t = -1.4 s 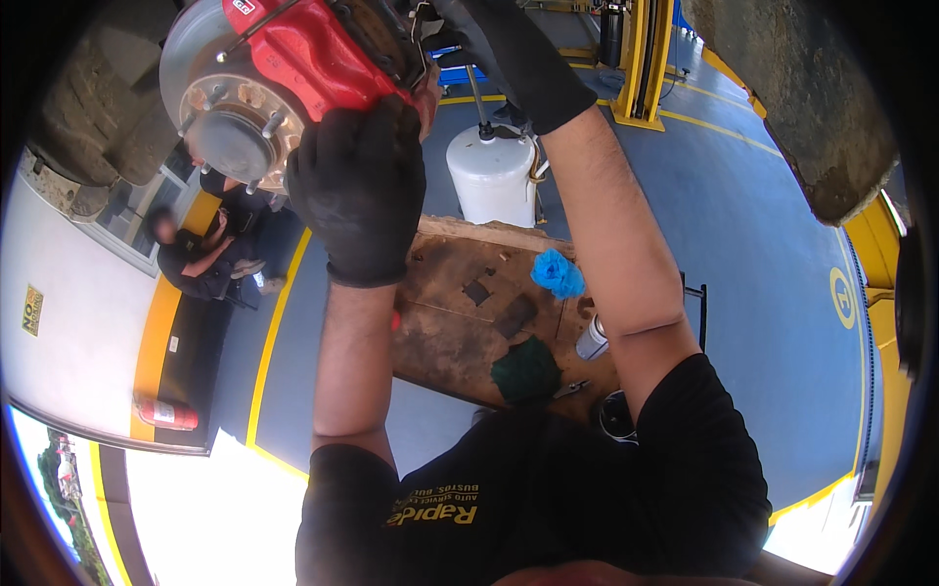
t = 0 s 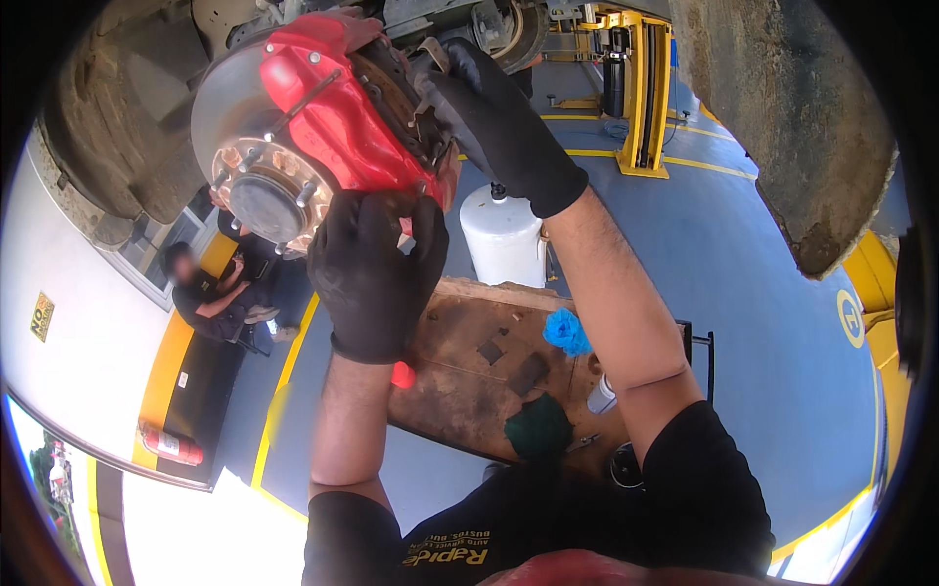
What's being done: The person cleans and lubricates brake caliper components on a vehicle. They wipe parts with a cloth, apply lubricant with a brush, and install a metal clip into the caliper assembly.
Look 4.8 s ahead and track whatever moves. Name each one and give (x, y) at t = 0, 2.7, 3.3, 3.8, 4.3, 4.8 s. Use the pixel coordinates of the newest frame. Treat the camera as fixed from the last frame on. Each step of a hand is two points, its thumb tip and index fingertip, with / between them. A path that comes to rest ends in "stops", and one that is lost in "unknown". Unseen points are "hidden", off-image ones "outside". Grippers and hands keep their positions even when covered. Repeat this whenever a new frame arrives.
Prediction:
cross-shaped metal brake spring clip: (427, 73) (707, 362) (606, 432) (566, 408) (574, 400) (572, 400)
long flat metal grease applicator blade: hidden hidden hidden hidden (643, 475) (666, 476)
left hand: (426, 203)/(404, 215) (468, 291)/(479, 266) (601, 455)/(617, 432) (570, 403)/(577, 401) (567, 407)/(573, 393) (577, 393)/(573, 376)
right hand: (423, 96)/(420, 75) (726, 370)/(724, 322) (608, 435)/(612, 415) (613, 464)/(623, 459) (655, 479)/(656, 475) (688, 495)/(691, 486)

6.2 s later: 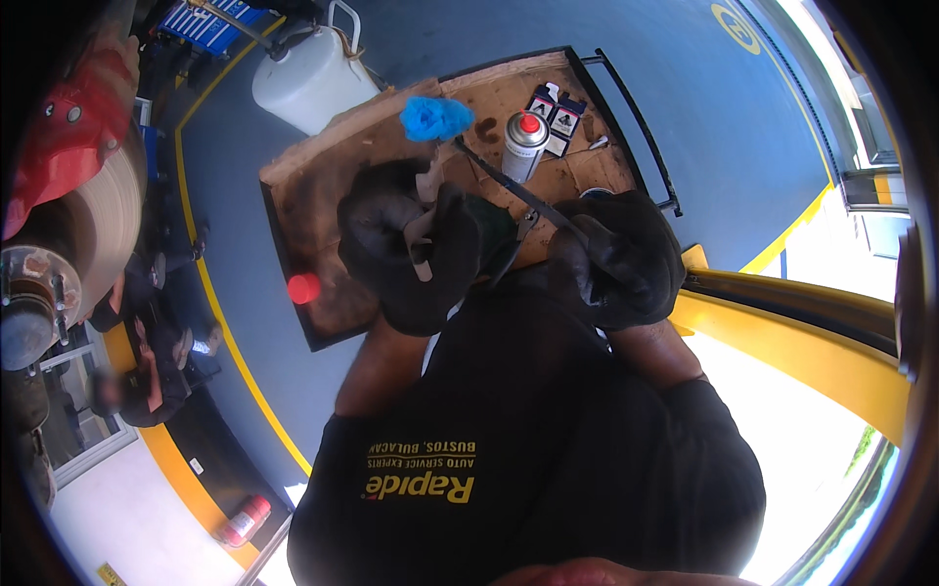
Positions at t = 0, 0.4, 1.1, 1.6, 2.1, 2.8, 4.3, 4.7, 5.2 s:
cross-shaped metal brake spring clip: (425, 209) (403, 205) (421, 201) (421, 207) (418, 204) (406, 196) (407, 187) (428, 190) (473, 182)
long flat metal grease applicator blade: (521, 192) (500, 203) (525, 187) (512, 188) (488, 187) (507, 170) (586, 161) (628, 217) (638, 214)
left hand: (454, 196)/(417, 202) (438, 193)/(394, 213) (446, 197)/(413, 183) (445, 194)/(404, 179) (443, 186)/(407, 195) (435, 180)/(394, 189) (405, 189)/(387, 156) (418, 194)/(414, 162) (466, 185)/(466, 151)
right hand: (545, 228)/(586, 236) (522, 247)/(559, 255) (553, 222)/(588, 212) (554, 216)/(573, 207) (517, 221)/(536, 203) (547, 202)/(584, 199) (612, 189)/(630, 174) (641, 216)/(643, 216) (618, 211)/(622, 207)

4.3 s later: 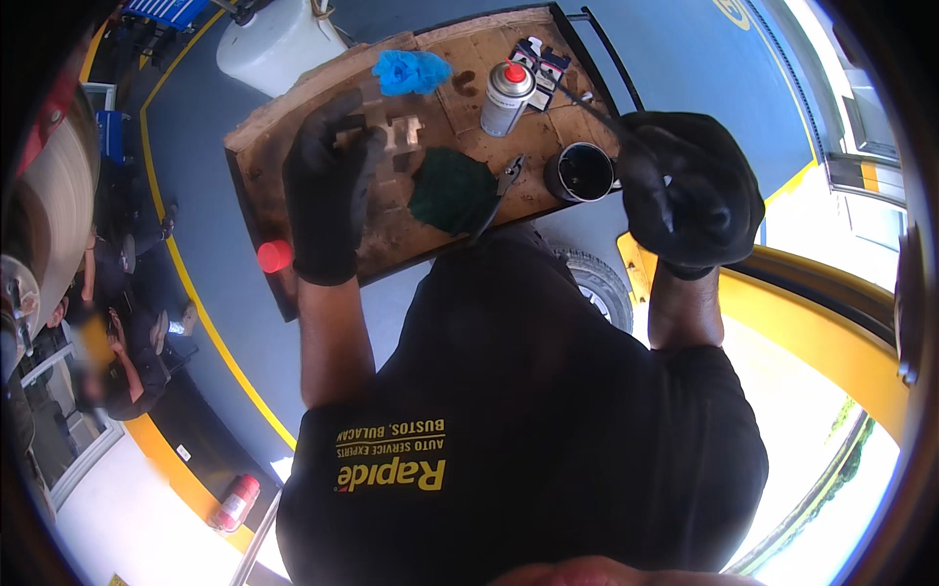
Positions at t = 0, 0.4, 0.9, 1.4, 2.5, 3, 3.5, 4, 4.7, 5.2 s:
cross-shaped metal brake spring clip: (384, 138) (405, 143) (455, 133) (470, 152) (507, 165) (523, 145) (519, 160) (502, 154) (497, 142) (496, 143)
long flat metal grease applicator blade: (590, 110) (617, 175) (626, 172) (635, 170) (599, 187) (634, 181) (652, 140) (578, 133) (562, 140) (564, 138)
left hand: (382, 140)/(362, 106) (395, 147)/(391, 114) (448, 136)/(448, 101) (461, 151)/(461, 118) (493, 166)/(494, 131) (504, 152)/(497, 118) (495, 155)/(491, 117) (475, 151)/(463, 110) (471, 136)/(457, 99) unknown
right hand: (616, 141)/(639, 128) (630, 175)/(632, 175) (605, 168)/(609, 165) (663, 174)/(665, 176) (605, 210)/(605, 201) (652, 184)/(653, 180) (690, 179)/(698, 171) (658, 177)/(675, 177) (625, 187)/(640, 177) (631, 198)/(640, 192)

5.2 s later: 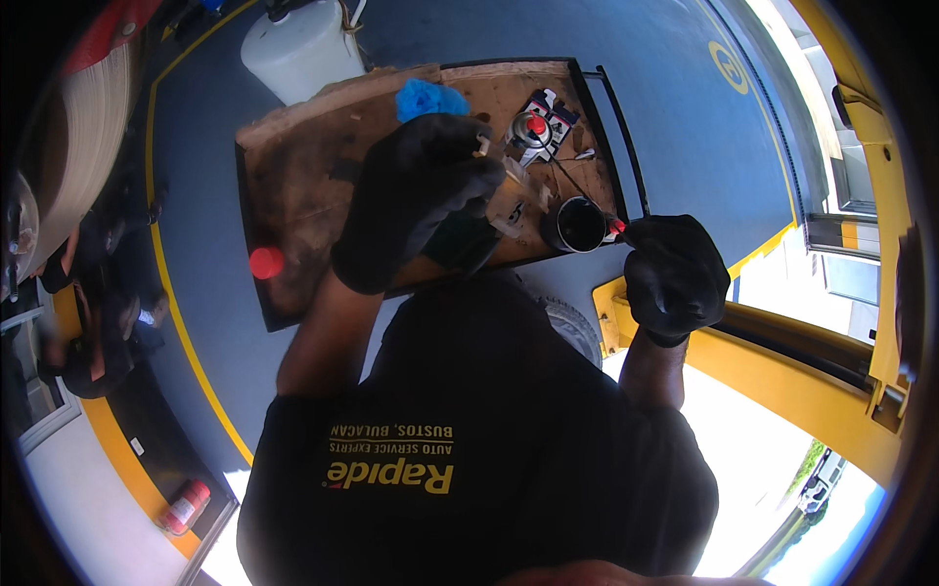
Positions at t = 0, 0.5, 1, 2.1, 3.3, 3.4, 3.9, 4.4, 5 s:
cross-shaped metal brake spring clip: (516, 183) (516, 184) (518, 187) (521, 189) (516, 188) (515, 190) (515, 183) (513, 161) (521, 173)
long flat metal grease applicator blade: (578, 186) (574, 189) (578, 191) (588, 177) (561, 167) (559, 165) (578, 171) (590, 157) (574, 163)
right hand: (630, 246)/(641, 240) (626, 244)/(639, 237) (641, 250)/(646, 238) (625, 244)/(639, 237) (604, 229)/(624, 224) (605, 228)/(622, 222) (600, 225)/(617, 224) (640, 242)/(636, 229) (590, 227)/(613, 224)

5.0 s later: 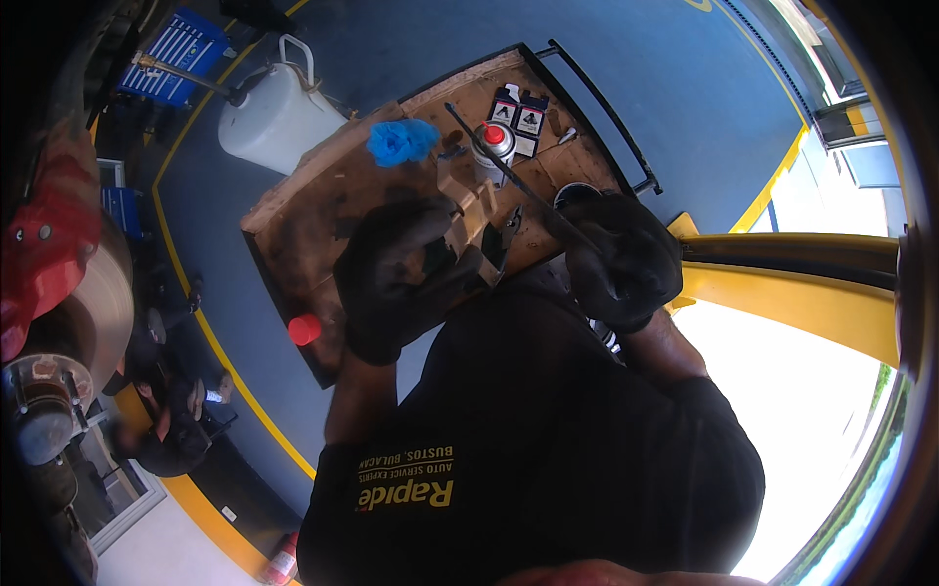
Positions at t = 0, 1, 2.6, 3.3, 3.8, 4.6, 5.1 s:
cross-shaped metal brake spring clip: (469, 208) (485, 212) (439, 212) (284, 136) (211, 115) hidden hidden
long flat metal grease applicator blade: (516, 179) (532, 198) hidden hidden hidden hidden hidden
left hand: (473, 258)/(443, 218) (479, 243)/(471, 201) (431, 243)/(395, 195) (277, 191)/(228, 134) (229, 161)/(177, 132) unknown
right hand: (555, 238)/(576, 227) (557, 222)/(570, 212) (607, 149)/(607, 132) (359, 126)/(314, 93) (256, 125)/(231, 105) unknown

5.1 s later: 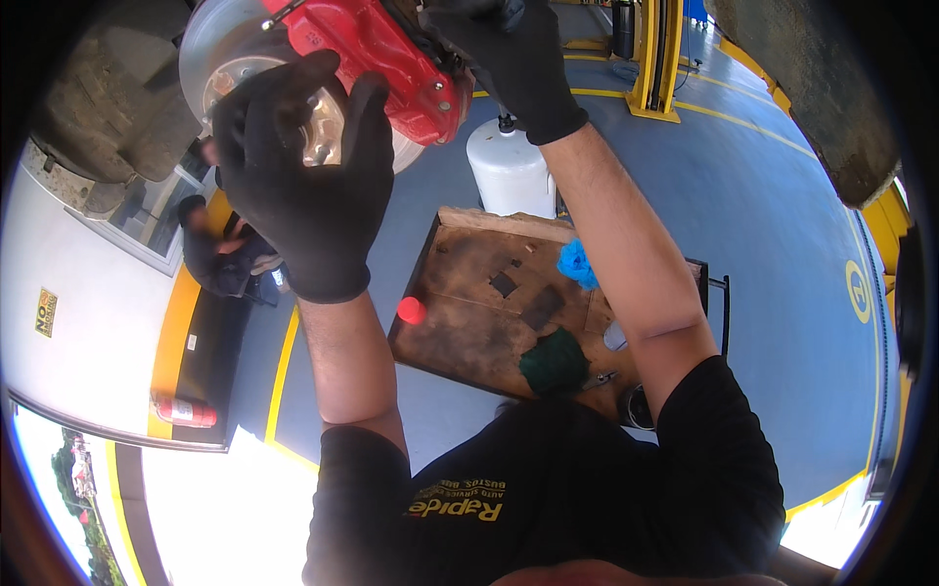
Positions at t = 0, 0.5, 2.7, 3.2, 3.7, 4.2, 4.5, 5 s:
metal caliper retaining pin: (286, 10) (286, 10) (286, 10) (286, 10) (286, 10) (286, 10) outside outside
right hand: (426, 19)/outside (391, 38)/(414, 30) (485, 30)/outside (456, 36)/(450, 12) (440, 50)/(438, 33) (426, 51)/(420, 31) (429, 53)/(421, 5) (426, 53)/outside

